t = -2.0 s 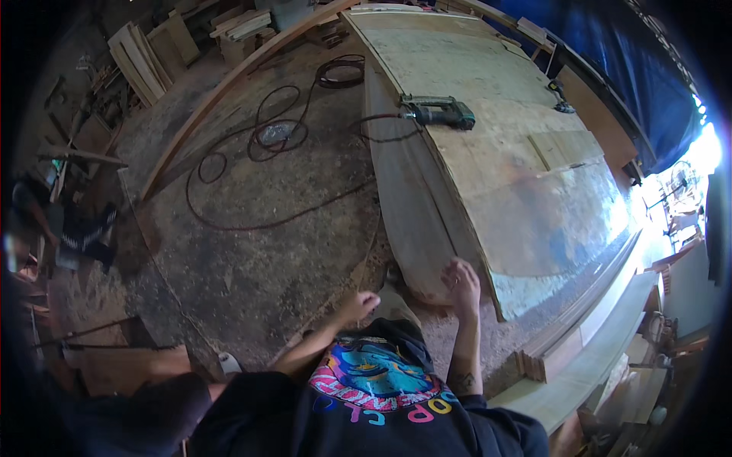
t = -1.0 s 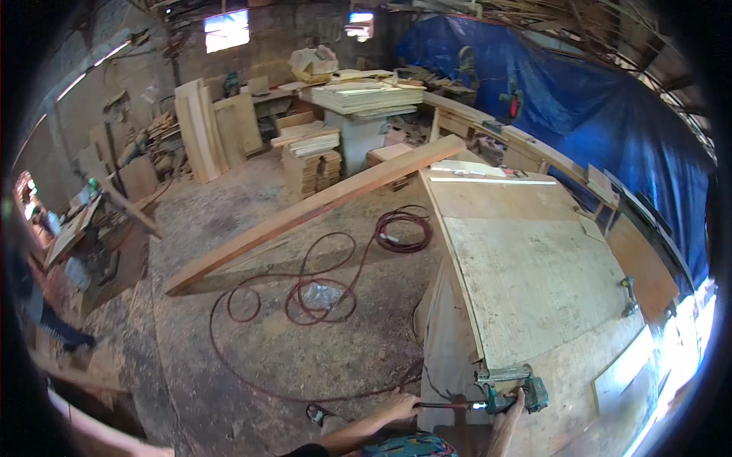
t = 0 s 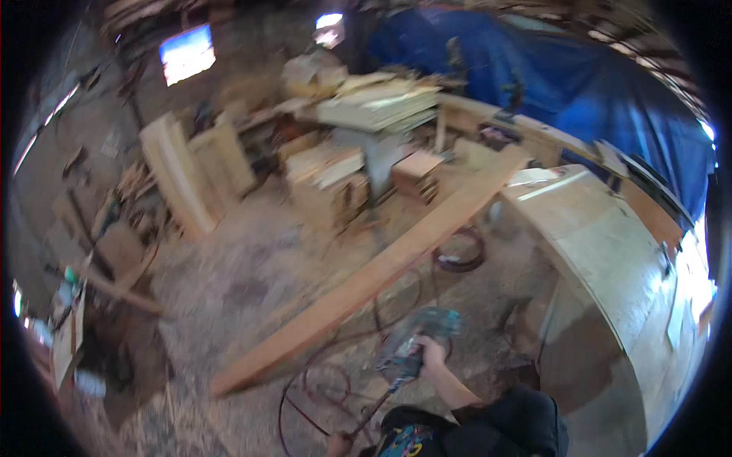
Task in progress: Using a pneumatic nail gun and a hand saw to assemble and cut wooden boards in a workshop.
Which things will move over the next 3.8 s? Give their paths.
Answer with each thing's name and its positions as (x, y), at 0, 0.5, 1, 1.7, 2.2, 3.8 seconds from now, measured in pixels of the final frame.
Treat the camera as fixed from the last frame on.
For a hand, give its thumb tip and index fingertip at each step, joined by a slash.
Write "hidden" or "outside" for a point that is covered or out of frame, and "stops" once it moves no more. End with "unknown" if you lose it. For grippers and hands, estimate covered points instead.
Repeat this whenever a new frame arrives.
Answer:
teal pneumatic nail gun: (416, 342) (250, 377) (177, 257) (147, 210) (104, 224) (116, 250)
red air hose: (366, 419) (336, 448) (263, 372) (212, 322) (194, 302) (201, 292)
left hand: (352, 432)/(349, 424) outside (242, 410)/(242, 410) (180, 339)/(183, 343) (163, 317)/(168, 317) (175, 332)/(179, 332)
right hand: (416, 338)/(418, 342) (261, 381)/(267, 384) (193, 255)/(200, 260) (160, 214)/(162, 216) (112, 224)/(114, 225) (122, 244)/(122, 249)

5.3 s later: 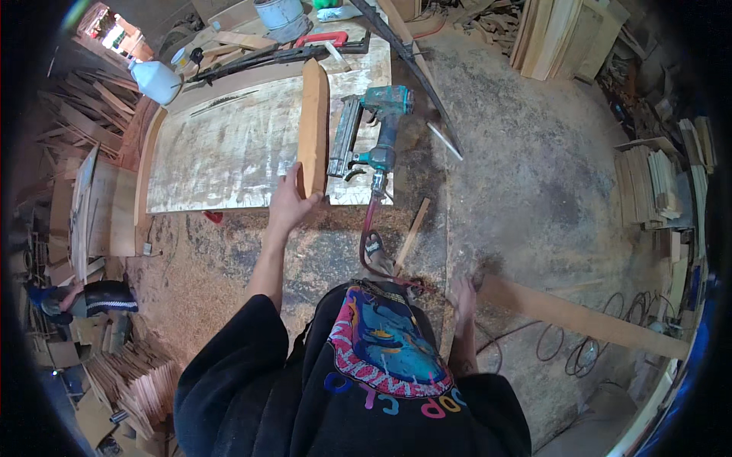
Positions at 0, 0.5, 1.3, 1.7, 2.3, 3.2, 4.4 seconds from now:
curved wooden piece: (312, 128) (308, 138) (297, 132) (300, 128) (306, 129) (309, 141) (309, 141)
left hand: (319, 196)/(296, 163) (308, 190)/(294, 166) (314, 206)/(300, 157) (313, 206)/(295, 163) (319, 204)/(310, 163) (339, 194)/(331, 158) (356, 186)/(345, 165)
right hand: (467, 276)/(461, 273) (440, 335)/(437, 338) (429, 235)/(429, 236) (427, 292)/(423, 294) (431, 241)/(430, 241) (396, 139)/(415, 134) (386, 133)/(405, 134)

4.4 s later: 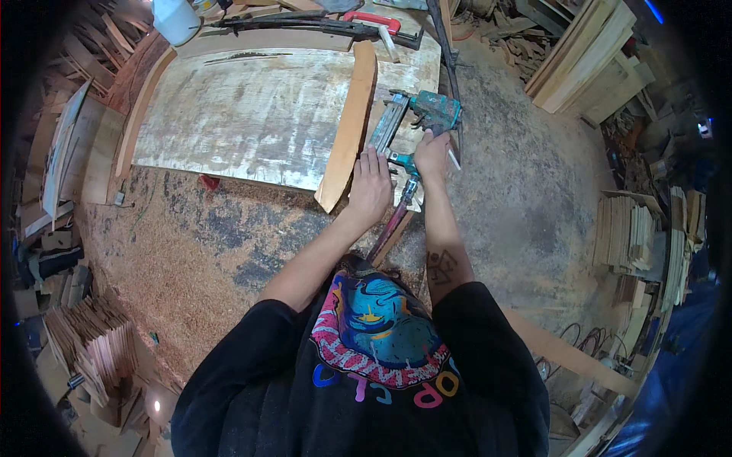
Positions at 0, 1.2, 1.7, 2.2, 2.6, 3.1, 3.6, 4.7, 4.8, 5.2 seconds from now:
teal pneumatic nail gun: (419, 128) (417, 132) (417, 132) (418, 131) (418, 131) (413, 128) (407, 127) (412, 126) (414, 129) (433, 147)
left hand: (387, 177)/(379, 153) (406, 121)/(393, 105) (391, 101)/(388, 100) (396, 107)/(394, 104) (402, 107)/(397, 105) (372, 181)/(368, 179) (351, 206)/(354, 210) (380, 141)/(381, 136) (379, 145)/(380, 142) (381, 152)/(381, 149)
right hand: (428, 130)/(443, 134) (429, 133)/(443, 137) (429, 134)/(443, 135) (429, 135)/(442, 137) (427, 133)/(441, 136) (424, 133)/(441, 137) (417, 132)/(433, 136) (418, 136)/(437, 139) (413, 137)/(434, 141) (435, 158)/(437, 156)

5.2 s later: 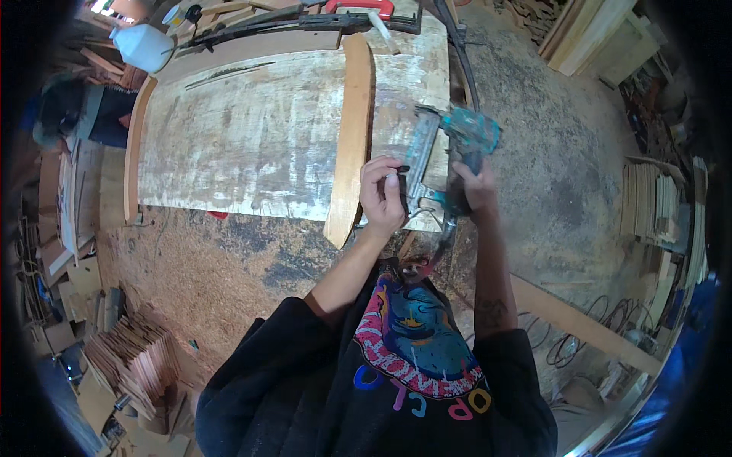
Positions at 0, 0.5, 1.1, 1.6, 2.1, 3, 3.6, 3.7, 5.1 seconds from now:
teal pneumatic nail gun: (455, 152) (492, 160) (540, 154) (517, 158) (514, 153) (520, 132) (467, 133) (456, 128) hidden
left hand: (396, 175)/(396, 170) (428, 170)/(425, 168) (335, 200)/(335, 196) (342, 187)/(345, 185) (347, 186)/(349, 185) (354, 189)/(356, 189) (358, 195)/(360, 195) (356, 198)/(357, 197) (460, 439)/(456, 436)
right hand: (458, 165)/(460, 159) (493, 176)/(503, 170) (523, 173)/(537, 168) (496, 178)/(510, 170) (494, 175)/(505, 169) (516, 138)/(515, 145) (470, 138)/(473, 142) (458, 131)/(462, 138) (456, 443)/(459, 440)

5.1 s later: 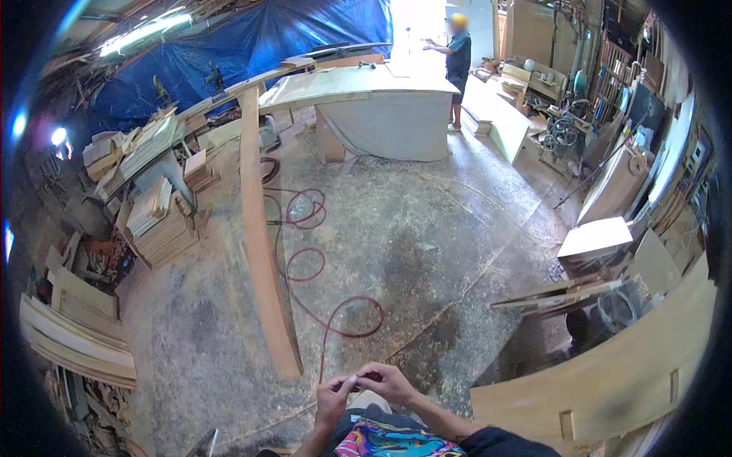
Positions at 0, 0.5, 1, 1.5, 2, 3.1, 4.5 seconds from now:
left hand: (351, 378)/(356, 380) (365, 253)/(368, 256) (441, 171)/(440, 174) (450, 213)/(444, 214) (506, 150)/(504, 152) (579, 109)/(580, 110) (619, 107)/(622, 104)
right hand: (357, 382)/(353, 378) (420, 273)/(419, 272) (488, 315)/(490, 316) (511, 215)/(511, 216) (552, 188)/(553, 189) (627, 121)/(631, 121) (628, 117)/(630, 117)

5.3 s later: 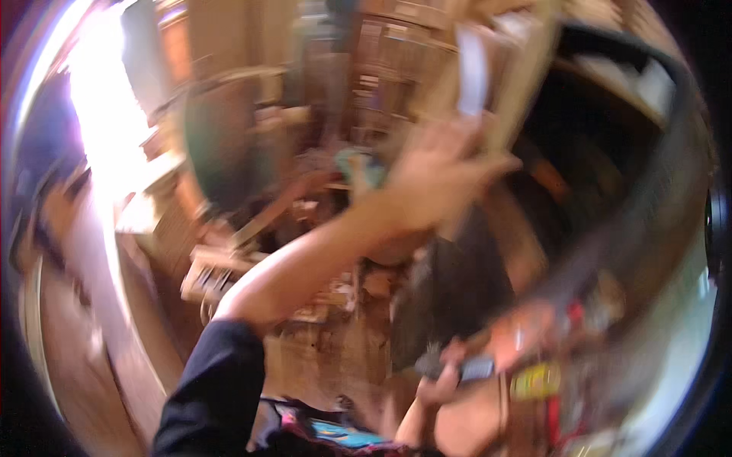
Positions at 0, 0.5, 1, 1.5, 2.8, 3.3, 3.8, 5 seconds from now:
wooden cabinet door with papers: (494, 97) (378, 243) hidden hidden hidden hidden hidden hidden
hand saw with orange and black handle: (457, 368) (331, 445) hidden hidden (27, 248) hidden hidden hidden
left hand: (475, 179)/(507, 160) (253, 390)/(250, 367) outside (127, 456)/(127, 456) (36, 256)/(40, 259) unknown
right hand: (448, 352)/(470, 342) outside/(314, 451) (133, 414)/(133, 411) (80, 396)/(81, 393) (43, 254)/(38, 252) (59, 251)/(59, 252) (66, 250)/(67, 250) unknown

